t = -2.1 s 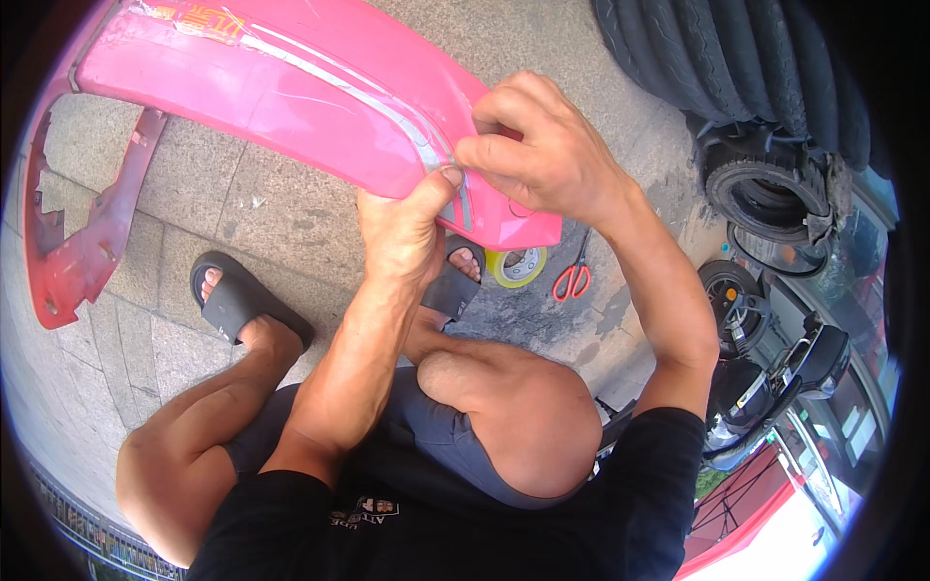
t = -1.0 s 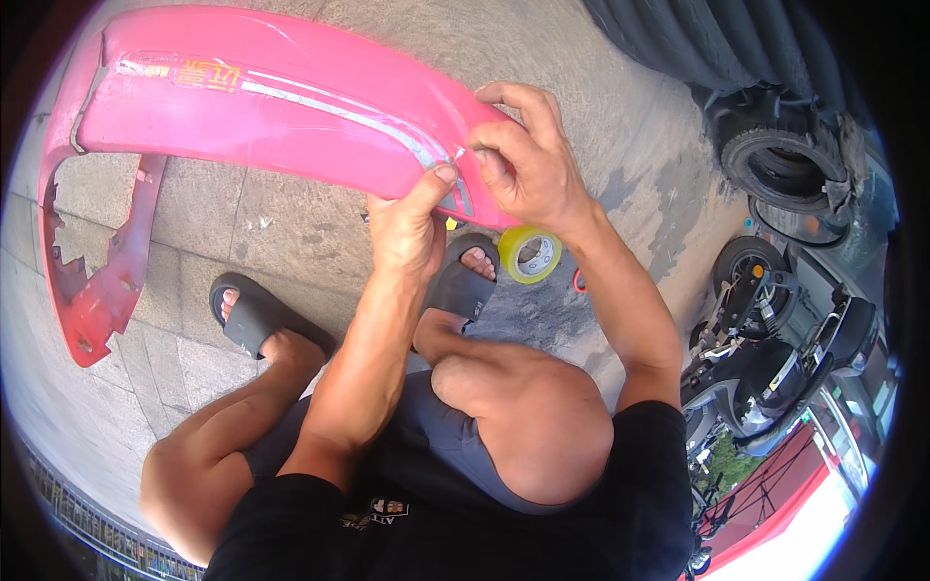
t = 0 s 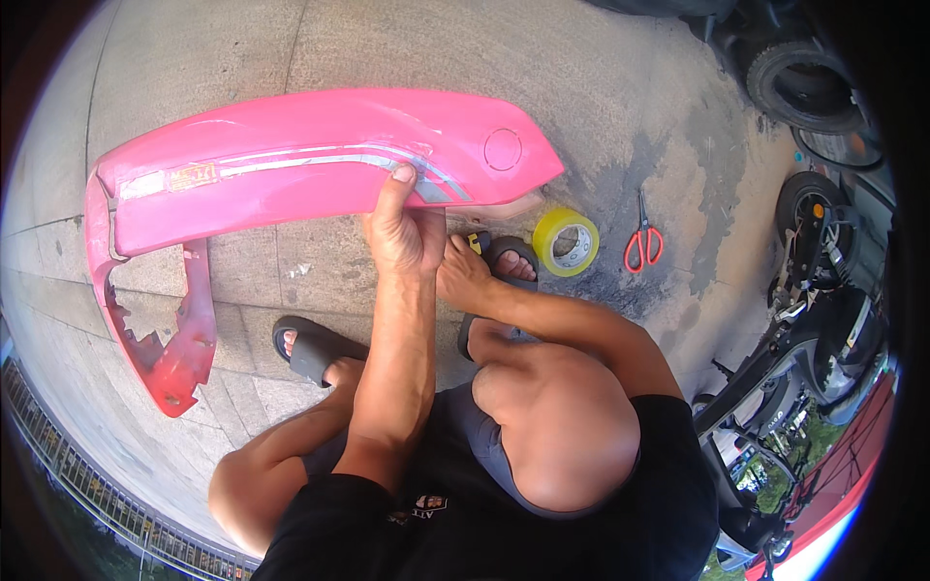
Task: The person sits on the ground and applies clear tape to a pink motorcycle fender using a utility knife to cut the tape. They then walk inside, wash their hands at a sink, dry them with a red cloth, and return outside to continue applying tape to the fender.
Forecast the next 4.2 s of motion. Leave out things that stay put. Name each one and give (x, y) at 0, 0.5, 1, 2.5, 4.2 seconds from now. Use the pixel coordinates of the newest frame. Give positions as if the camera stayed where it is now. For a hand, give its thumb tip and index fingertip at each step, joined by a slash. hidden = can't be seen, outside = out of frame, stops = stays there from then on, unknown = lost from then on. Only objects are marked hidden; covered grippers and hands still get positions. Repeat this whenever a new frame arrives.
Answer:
pink motorcycle fender: (283, 163) (264, 167) (265, 170) (257, 172) (257, 176)
yellow and black utility knife: (474, 243) (553, 229) (448, 171) (429, 169) (444, 181)
left hand: (401, 168)/(388, 139) (404, 169)/(390, 135) (413, 176)/(399, 138) (409, 179)/(395, 142) (406, 188)/(394, 151)
right hand: (434, 276)/(434, 268) (563, 255)/(543, 198) (477, 189)/(430, 145) (453, 192)/(412, 144) (473, 203)/(429, 158)

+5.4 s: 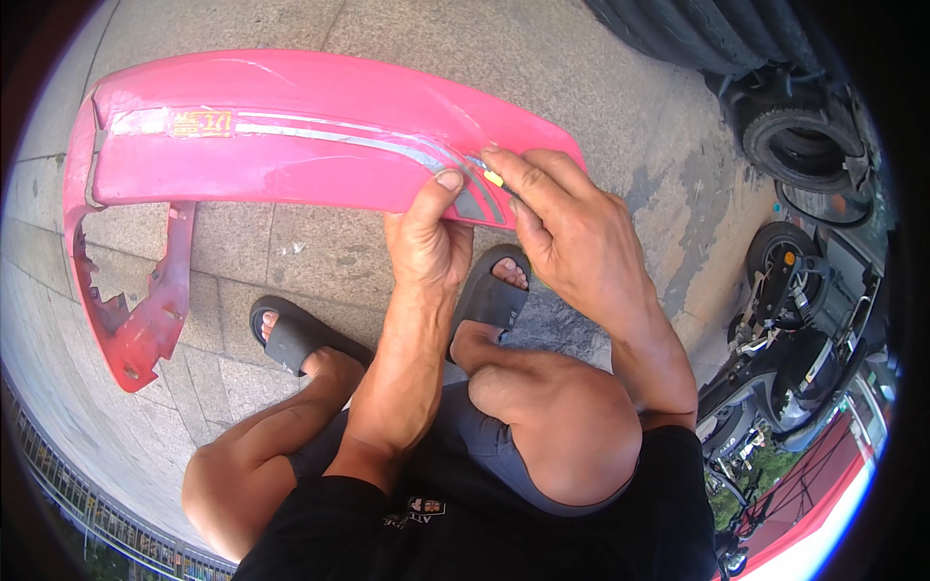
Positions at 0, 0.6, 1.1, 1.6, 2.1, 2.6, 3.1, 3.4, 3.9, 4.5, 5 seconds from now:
pink motorcycle fender: (285, 129) (284, 130) (283, 130) (281, 134) (280, 133) (279, 133) (279, 133) (279, 133) (280, 134) (266, 126) (277, 119)
yellow and black utility knife: (497, 180) (502, 190) (505, 193) (505, 195) (506, 197) (508, 202) (508, 203) (508, 205) (511, 207) (544, 263) (367, 280)

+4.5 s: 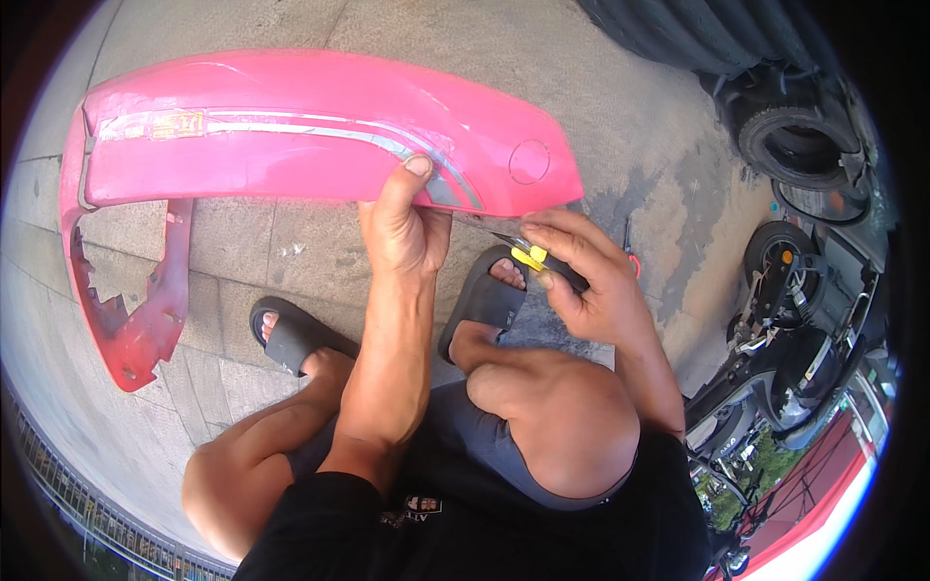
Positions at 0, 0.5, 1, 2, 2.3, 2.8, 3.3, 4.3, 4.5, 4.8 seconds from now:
pink motorcycle fender: (267, 126) (277, 118) (271, 117) (266, 120) (263, 119) (266, 121) (264, 116) (280, 142) (282, 145) (291, 146)
yellow and black utility knife: (541, 260) (366, 281) (384, 274) stops
scrap of clear tape: hidden hidden hidden hidden (425, 130) (366, 94) (549, 71) (538, 231) (491, 250) (460, 235)
left hand: (421, 162)/(408, 125) (428, 155)/(417, 116) (442, 167)/(422, 120) (429, 170)/(415, 126) (427, 172)/(411, 124) (437, 176)/(417, 124) (470, 156)/(444, 118) (458, 171)/(442, 149) (452, 189)/(440, 170) (457, 240)/(457, 231)
right hand: (545, 268)/(525, 225) (394, 289)/(384, 276) (508, 163)/(478, 140) (463, 154)/(447, 134) (444, 142)/(431, 120) (386, 99)/(364, 84) (557, 59)/(543, 55) (542, 229)/(541, 221) (497, 248)/(494, 241) (465, 232)/(462, 227)

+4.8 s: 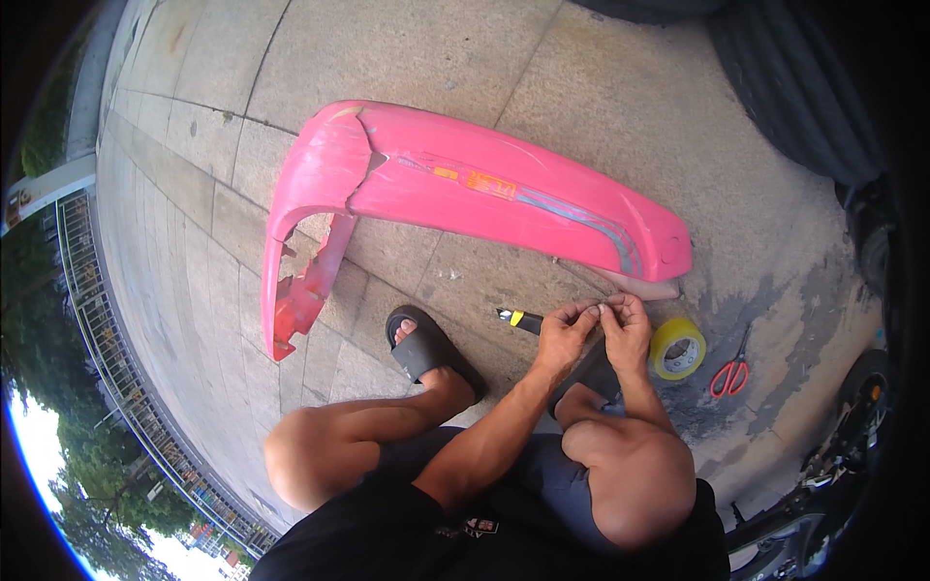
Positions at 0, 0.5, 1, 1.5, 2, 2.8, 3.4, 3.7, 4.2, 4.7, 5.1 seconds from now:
left hand: (595, 309)/(598, 300) (581, 297)/(585, 297) (592, 295)/(594, 307) (604, 300)/(599, 302) (606, 301)/(605, 294) (590, 301)/(591, 305) (587, 295)/(584, 309) (593, 307)/(589, 308) (582, 302)/(579, 299) (487, 241)/(484, 227) (477, 246)/(475, 224)
right hand: (604, 304)/(603, 298) (594, 323)/(590, 297) (625, 318)/(620, 309) (624, 318)/(618, 306) (621, 328)/(628, 289) (594, 317)/(597, 296) (591, 316)/(587, 311) (604, 308)/(602, 301) (609, 318)/(606, 314) (559, 351)/(564, 343) (546, 341)/(545, 332)

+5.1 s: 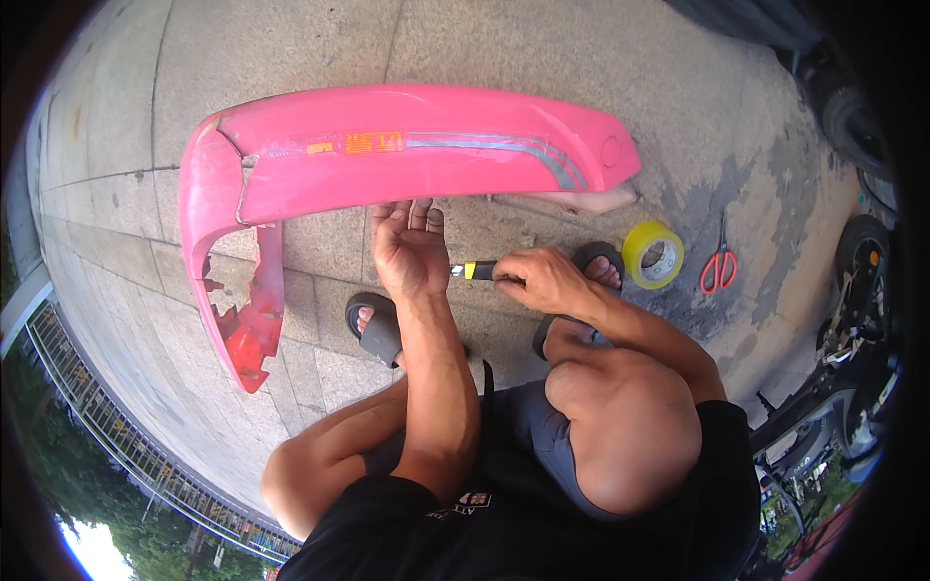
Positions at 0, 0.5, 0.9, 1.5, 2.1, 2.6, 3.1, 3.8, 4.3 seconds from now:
left hand: (397, 211)/(389, 189) (474, 231)/(494, 229) (477, 227)/(488, 231) (432, 205)/(434, 217) (412, 196)/(396, 182) (414, 195)/(401, 181) (412, 193)/(392, 178) (417, 190)/(398, 173) (420, 189)/(401, 171)
right hand: (508, 286)/(503, 277) (504, 239)/(488, 229) (513, 254)/(496, 229) (461, 165)/(463, 155) (429, 152)/(438, 140) (433, 183)/(443, 168) (445, 152)/(459, 146) (450, 146)/(449, 135) (467, 150)/(461, 140)

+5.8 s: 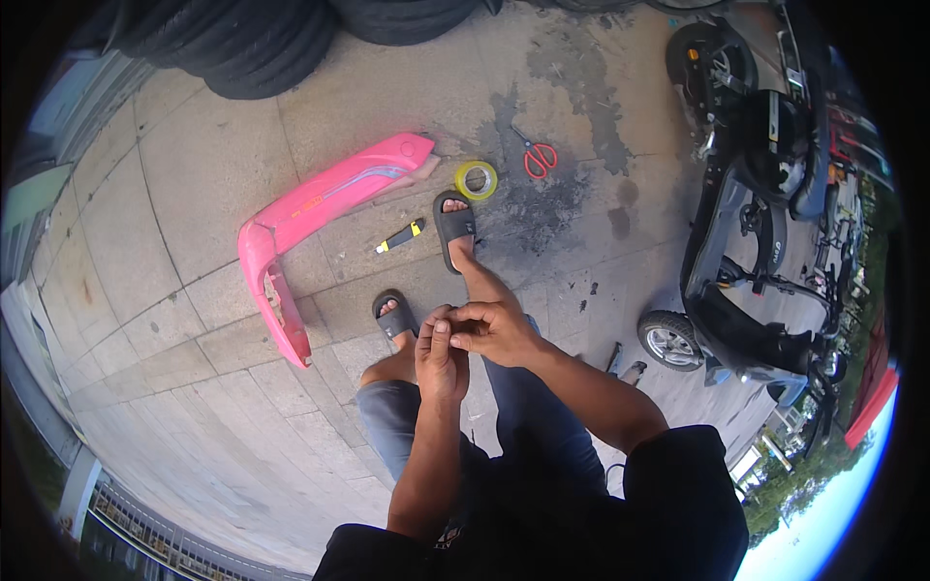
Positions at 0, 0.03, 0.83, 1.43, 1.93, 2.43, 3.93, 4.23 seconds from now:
left hand: (439, 321)/(452, 307) (451, 335)/(467, 318) (568, 447)/(559, 435) (611, 441)/(606, 438) (695, 421)/(698, 412) (686, 419)/(686, 416) (822, 237)/(818, 231) (822, 195)/(817, 192)
right hand: (449, 336)/(440, 318) (462, 353)/(452, 335) (581, 522)/(579, 516) (630, 526)/(625, 526) (616, 502)/(609, 505) (755, 417)/(754, 416) (800, 271)/(799, 271) (810, 208)/(811, 209)

